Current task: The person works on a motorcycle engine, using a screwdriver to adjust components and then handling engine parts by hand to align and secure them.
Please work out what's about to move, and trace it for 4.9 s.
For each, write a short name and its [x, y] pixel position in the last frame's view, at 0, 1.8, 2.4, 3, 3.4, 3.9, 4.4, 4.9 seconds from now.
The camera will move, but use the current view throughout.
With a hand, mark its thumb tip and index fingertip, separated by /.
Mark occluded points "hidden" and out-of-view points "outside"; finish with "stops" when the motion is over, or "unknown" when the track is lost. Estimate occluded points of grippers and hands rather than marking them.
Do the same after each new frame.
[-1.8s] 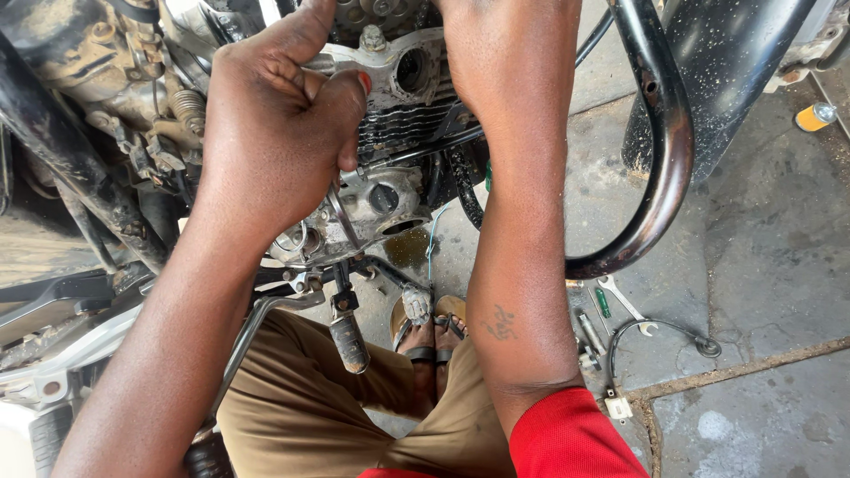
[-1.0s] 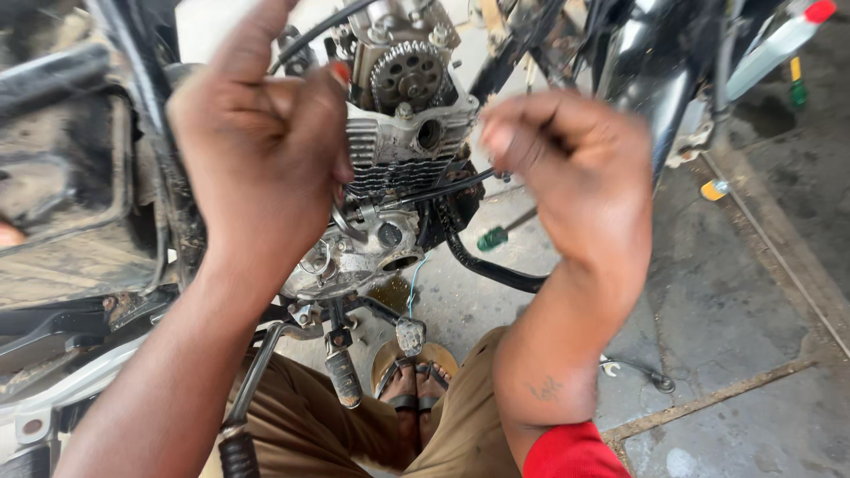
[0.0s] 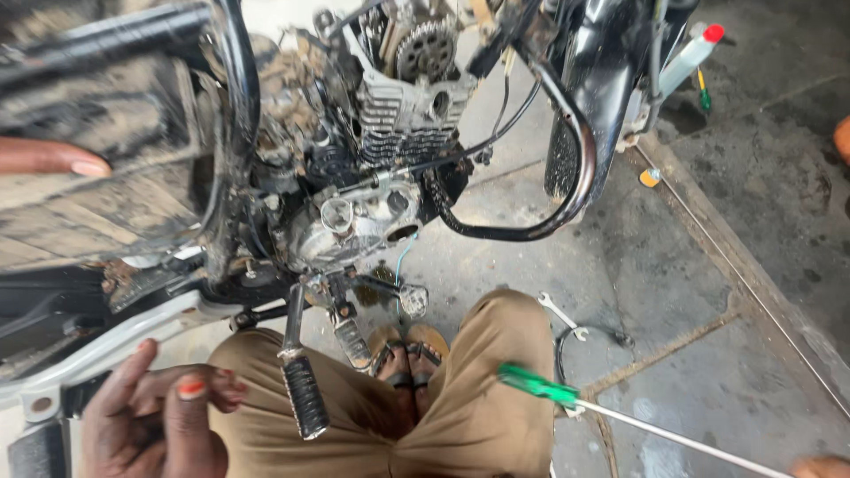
green-handled screwdriver: [637, 424] outside hidden hidden hidden hidden hidden hidden
right hand: [619, 343]/[614, 333] [580, 422]/[591, 441] [559, 383]/[547, 396] [426, 79]/[458, 57] [421, 88]/[457, 71] [449, 89]/[457, 97] [424, 86]/[438, 97] [423, 93]/[436, 103]

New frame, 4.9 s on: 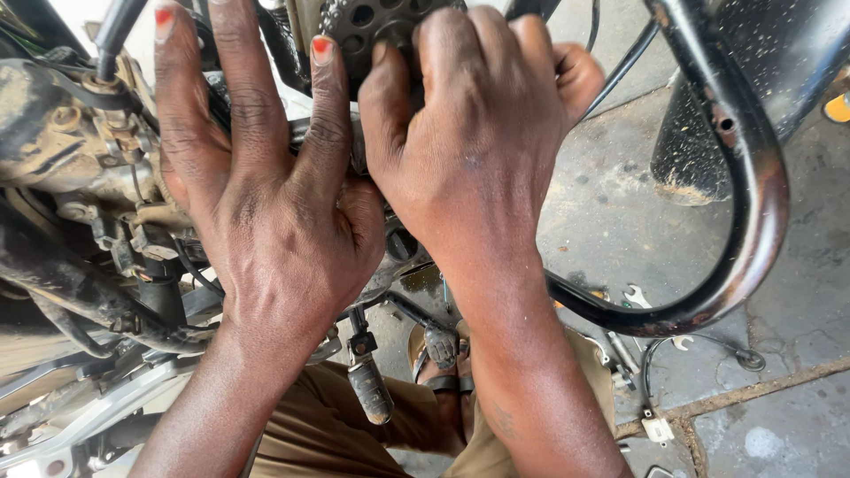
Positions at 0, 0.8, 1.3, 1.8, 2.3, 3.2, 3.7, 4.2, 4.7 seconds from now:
left hand: [322, 163]/[327, 65] [296, 173]/[304, 67] [264, 194]/[224, 41] [248, 197]/outside [273, 133]/outside [242, 110]/outside [230, 119]/[249, 32] [251, 121]/[211, 157] [243, 114]/[203, 159]
right hand: [384, 49]/[421, 70] outside/[678, 0] [545, 1]/outside outside outside outside outside [512, 0]/[501, 33] outside/[497, 2]

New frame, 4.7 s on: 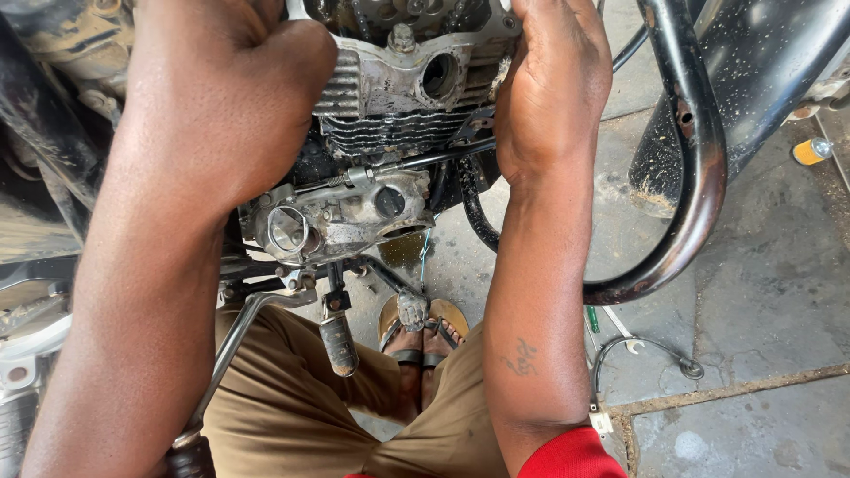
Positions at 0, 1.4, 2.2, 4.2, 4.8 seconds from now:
left hand: [304, 42]/[268, 71] outside outside [303, 50]/outside [312, 52]/outside

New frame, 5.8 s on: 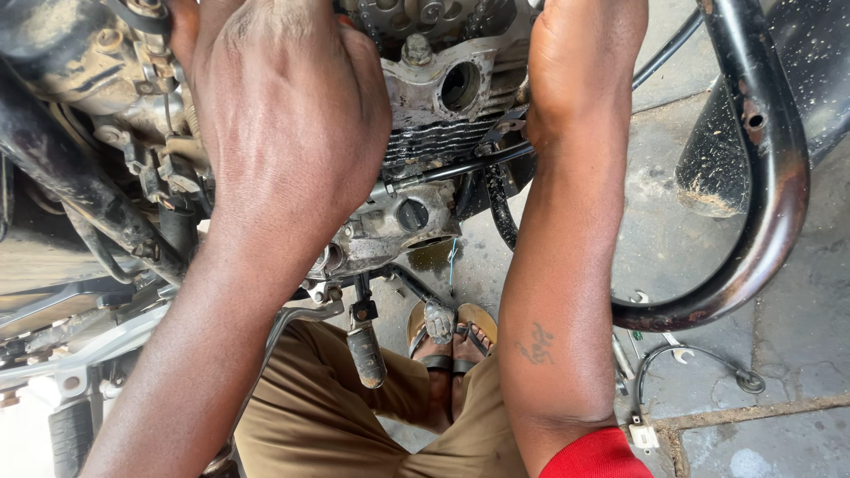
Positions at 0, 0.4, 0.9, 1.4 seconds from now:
left hand: [306, 52]/outside [303, 33]/outside [304, 29]/[314, 4] [305, 35]/outside

